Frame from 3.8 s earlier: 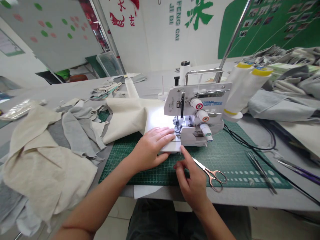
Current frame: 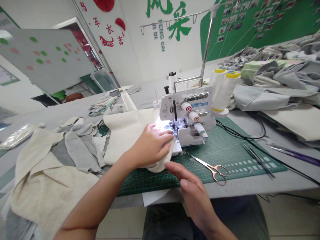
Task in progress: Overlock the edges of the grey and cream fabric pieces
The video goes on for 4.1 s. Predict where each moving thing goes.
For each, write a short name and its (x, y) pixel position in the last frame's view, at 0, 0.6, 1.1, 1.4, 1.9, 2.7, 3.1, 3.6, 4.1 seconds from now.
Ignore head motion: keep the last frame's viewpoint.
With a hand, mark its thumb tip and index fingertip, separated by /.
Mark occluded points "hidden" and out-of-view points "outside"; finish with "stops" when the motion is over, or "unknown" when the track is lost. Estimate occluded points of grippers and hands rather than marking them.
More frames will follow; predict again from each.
cream fabric piece: (131, 135) (134, 140) (132, 140) (137, 144) (145, 150) (134, 149) (135, 151) stops
left hand: (170, 145)/(176, 141) (175, 150)/(175, 143) (168, 140)/(170, 141) (157, 99)/(157, 95) (158, 97)/(159, 96) (175, 153)/(178, 144) stops
right hand: (180, 180)/(169, 166) (196, 169)/(186, 165) (175, 162)/(171, 148) unknown

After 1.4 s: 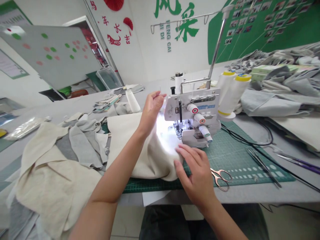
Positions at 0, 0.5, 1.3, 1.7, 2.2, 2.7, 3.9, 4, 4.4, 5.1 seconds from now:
cream fabric piece: (140, 143) (147, 150) (137, 147) (138, 150) (138, 150) (138, 150) (139, 150) (139, 150) (139, 150) (140, 153)
left hand: (163, 99)/(163, 95) (164, 97)/(165, 96) (178, 154)/(181, 145) (178, 154)/(181, 144) (177, 154)/(181, 144) (177, 153)/(181, 143) (181, 166)/(180, 148) (182, 165)/(180, 147) (183, 161)/(179, 143) (178, 158)/(177, 140)

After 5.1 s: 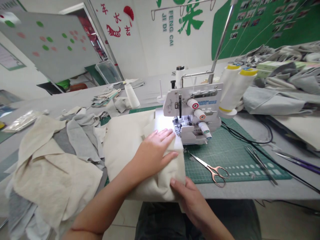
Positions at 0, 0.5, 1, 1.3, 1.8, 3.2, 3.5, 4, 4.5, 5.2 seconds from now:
cream fabric piece: (138, 148) (139, 148) (138, 148) (137, 147) (136, 145) (137, 143) (139, 144) (140, 143) (140, 141) (142, 140)
left hand: (176, 155)/(176, 136) (183, 170)/(178, 145) (179, 165)/(176, 141) (177, 161)/(175, 139) (175, 152)/(176, 135) (180, 162)/(181, 146) (184, 177)/(182, 151) (184, 167)/(180, 145) (184, 162)/(179, 141) (184, 174)/(177, 149)
right hand: (171, 179)/(165, 175) (170, 175)/(168, 183) (169, 172)/(162, 170) (168, 171)/(161, 170) (167, 174)/(161, 173) (166, 175)/(161, 176) (164, 178)/(159, 180) (166, 178)/(162, 182) (166, 177)/(160, 184) (170, 174)/(163, 174)

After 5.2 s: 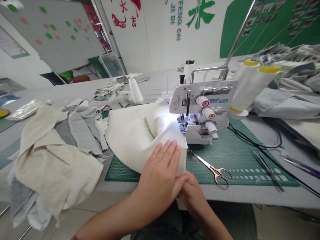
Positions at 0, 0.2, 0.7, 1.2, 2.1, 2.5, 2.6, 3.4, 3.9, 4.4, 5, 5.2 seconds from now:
cream fabric piece: (145, 135) (145, 136) (144, 134) (144, 133) (143, 132) (143, 130) (143, 130) (142, 127) (141, 125) (140, 120) (141, 123) (142, 123)
left hand: (187, 174)/(182, 147) (187, 171)/(182, 145) (190, 165)/(181, 140) (189, 159)/(180, 135) (184, 173)/(185, 152) (183, 171)/(185, 150) (182, 171)/(185, 151) (178, 160)/(183, 142) (173, 158)/(182, 143) (169, 154)/(183, 142) (175, 157)/(183, 137) (177, 158)/(183, 135)
right hand: (173, 172)/(166, 171) (174, 172)/(170, 176) (176, 169)/(171, 178) (177, 168)/(169, 173) (176, 160)/(168, 163) (175, 157)/(167, 161) (175, 156)/(167, 161) (183, 160)/(181, 147) (182, 156)/(180, 142) (186, 160)/(186, 144) stops

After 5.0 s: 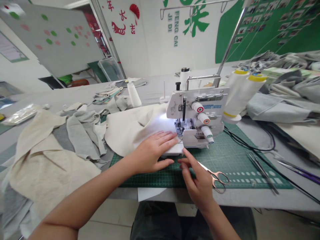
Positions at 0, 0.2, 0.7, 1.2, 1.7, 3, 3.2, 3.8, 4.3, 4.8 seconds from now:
cream fabric piece: (139, 128) (140, 128) (139, 129) (139, 129) (137, 126) (134, 148) (133, 147) stops
left hand: (172, 162)/(180, 141) (174, 162)/(180, 140) (179, 160)/(178, 136) (186, 159)/(180, 136) (173, 142)/(173, 146) (177, 156)/(179, 145) (175, 156)/(180, 141) (173, 158)/(180, 143) (173, 159)/(181, 142) (176, 160)/(181, 142)
right hand: (184, 165)/(183, 149) (184, 165)/(182, 149) (184, 165)/(183, 149) (192, 162)/(189, 153) (152, 166)/(149, 171) (178, 170)/(172, 173) (173, 171)/(166, 177) (171, 173)/(165, 184) (170, 174)/(162, 183) (173, 173)/(165, 179)

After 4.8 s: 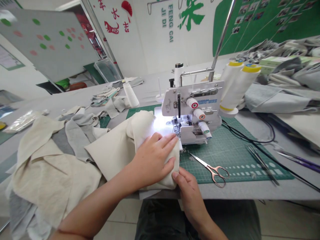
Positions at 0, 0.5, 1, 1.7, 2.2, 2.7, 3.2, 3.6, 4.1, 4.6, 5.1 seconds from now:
cream fabric piece: (130, 147) (131, 147) (131, 147) (133, 147) (132, 152) (132, 155) (134, 157) (136, 161) (133, 155) (133, 153) (136, 156)
left hand: (173, 157)/(178, 139) (174, 156)/(179, 140) (175, 154)/(177, 138) (176, 171)/(177, 154) (176, 162)/(178, 146) (174, 159)/(176, 139) (176, 157)/(176, 136) (175, 153)/(174, 131) (178, 170)/(178, 151) (179, 177)/(178, 148) (175, 165)/(176, 144)
right hand: (171, 171)/(164, 177) (173, 169)/(168, 176) (175, 163)/(168, 165) (168, 171)/(160, 167) (161, 183)/(163, 186) (164, 186)/(160, 180) (170, 193)/(161, 192) (168, 188)/(164, 177) (167, 180)/(165, 181) (160, 189)/(167, 188) (170, 212)/(158, 193)

